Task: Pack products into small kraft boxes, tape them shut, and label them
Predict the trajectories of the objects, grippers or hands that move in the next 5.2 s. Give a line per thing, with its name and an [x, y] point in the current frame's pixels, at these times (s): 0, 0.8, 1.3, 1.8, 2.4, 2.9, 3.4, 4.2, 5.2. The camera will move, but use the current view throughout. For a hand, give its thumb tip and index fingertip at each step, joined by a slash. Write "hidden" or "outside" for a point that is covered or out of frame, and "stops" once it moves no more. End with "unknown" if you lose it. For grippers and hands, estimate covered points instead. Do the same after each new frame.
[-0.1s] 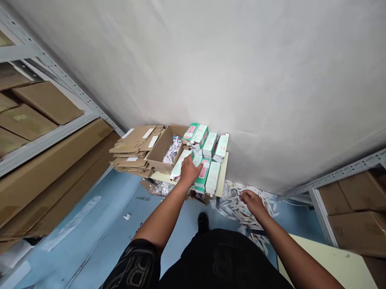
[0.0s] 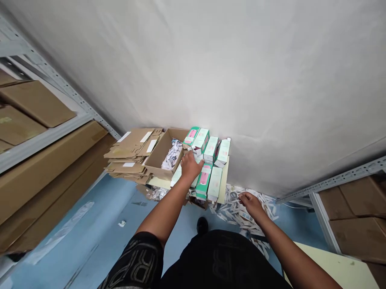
green and white product box: [201, 139] [202, 138] [226, 153] [307, 246] outside outside outside outside outside
left hand: [202, 160]/[193, 150] [203, 147]/[198, 138] [215, 153]/[218, 148] [294, 250]/[295, 230] outside outside outside outside outside
right hand: [240, 194]/[238, 198] [228, 181]/[227, 186] [246, 179]/[245, 180] [326, 256]/[321, 246] outside outside outside outside outside

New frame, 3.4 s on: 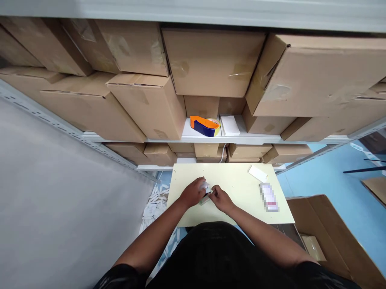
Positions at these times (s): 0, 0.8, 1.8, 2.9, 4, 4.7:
green and white product box: [206, 191] [200, 193] [202, 197] [198, 204] [196, 179] [196, 179]
pink bottle: hidden hidden [203, 198] [193, 191] [204, 189] [211, 184]
left hand: [204, 190]/[207, 182] [199, 191]/[200, 182] [198, 199]/[199, 198] [186, 188]/[187, 176] [200, 182]/[209, 179] [208, 190]/[209, 183]
right hand: [209, 194]/[212, 193] [200, 196]/[207, 193] [208, 200]/[209, 194] [206, 203]/[212, 181] [213, 183]/[209, 180] [210, 177]/[215, 169]

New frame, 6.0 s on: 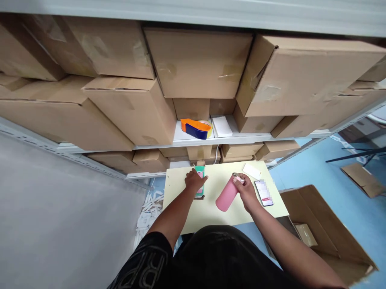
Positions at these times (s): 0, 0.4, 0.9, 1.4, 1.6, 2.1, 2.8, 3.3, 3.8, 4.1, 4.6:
green and white product box: [200, 180] [202, 179] [206, 178] [201, 190] [203, 192] [205, 192] [204, 194] [205, 193] [208, 193] stops
pink bottle: [229, 193] [235, 194] [234, 180] [214, 179] [212, 183] [209, 189] [206, 192] [206, 191] hidden hidden hidden
left hand: [207, 176]/[195, 169] [205, 178]/[195, 170] [203, 190]/[199, 175] [203, 197]/[201, 185] [205, 199]/[203, 186] [206, 200]/[203, 189] [205, 203]/[202, 191] [208, 202]/[202, 191] [205, 204]/[206, 193] [199, 187]/[199, 182] [205, 203]/[208, 194]
right hand: [234, 179]/[237, 174] [239, 183]/[242, 178] [247, 167]/[246, 163] [219, 174]/[227, 165] [212, 182]/[221, 170] [209, 196]/[209, 183] [208, 196]/[212, 187] [208, 194]/[210, 184] [214, 203]/[211, 192] [213, 201]/[210, 193] [213, 200]/[214, 191]

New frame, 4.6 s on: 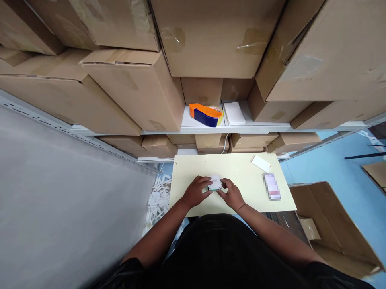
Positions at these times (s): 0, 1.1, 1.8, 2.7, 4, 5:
green and white product box: [215, 184] [206, 178] [185, 162] stops
orange and blue tape dispenser: [206, 115] [206, 115] [206, 115] [205, 117] [240, 182] [246, 182]
left hand: [211, 192]/[214, 184] [204, 188]/[199, 175] [181, 170]/[180, 160] [186, 202]/[187, 201] [193, 201]/[195, 199] [193, 286]/[191, 277]
right hand: [219, 190]/[220, 181] [210, 188]/[208, 178] [187, 172]/[189, 163] [212, 132]/[213, 123] [242, 192]/[242, 188] [221, 220]/[219, 219]

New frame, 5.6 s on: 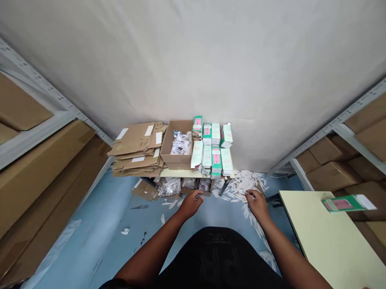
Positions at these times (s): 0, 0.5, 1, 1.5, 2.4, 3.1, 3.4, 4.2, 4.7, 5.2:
folding kraft box with white stickers: [134, 138] [134, 138] [138, 143] [137, 140] [223, 165] [303, 208] [319, 209] [324, 231] [324, 234] [332, 237]
left hand: [202, 198]/[203, 194] [164, 174]/[165, 173] [135, 158]/[131, 148] [113, 146]/[117, 142] [195, 149]/[198, 145] [297, 185]/[299, 181] [312, 175]/[314, 179] [345, 214]/[335, 207] [345, 220]/[356, 217] [351, 212]/[349, 217]
right hand: [247, 193]/[245, 193] [205, 163]/[205, 164] [181, 149]/[181, 152] [159, 154]/[162, 158] [259, 171]/[260, 169] [374, 234]/[349, 223] outside/[366, 227] outside/[379, 260] [384, 271]/outside outside

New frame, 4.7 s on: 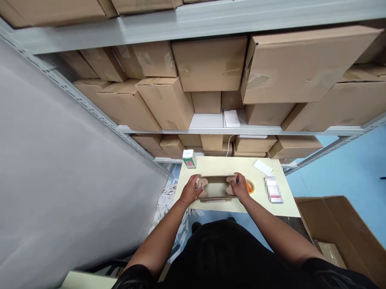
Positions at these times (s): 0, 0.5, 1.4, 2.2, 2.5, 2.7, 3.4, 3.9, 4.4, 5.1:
orange and blue tape dispenser: [248, 186] [248, 186] [243, 183] [246, 179] [229, 179] [222, 181] [222, 182] [225, 184] [222, 184] [260, 191]
folding kraft box with white stickers: [215, 188] [214, 189] [217, 185] [215, 187] [216, 188] [215, 191] [213, 192] [218, 193] [219, 191] [224, 185]
left hand: [203, 188]/[202, 176] [195, 189]/[201, 182] [204, 186]/[208, 181] [204, 188]/[208, 182] [207, 184]/[211, 180] [206, 181]/[208, 182] [195, 176]/[198, 179] [203, 183]/[202, 181] [214, 193]/[212, 175] [214, 192]/[211, 174]
right hand: [232, 181]/[234, 173] [241, 188]/[235, 181] [238, 189]/[238, 185] [245, 179]/[248, 187] [226, 175]/[232, 184] [218, 177]/[224, 183] [216, 178]/[225, 183] [219, 179]/[226, 185] [218, 178]/[224, 184] [258, 185]/[267, 191]

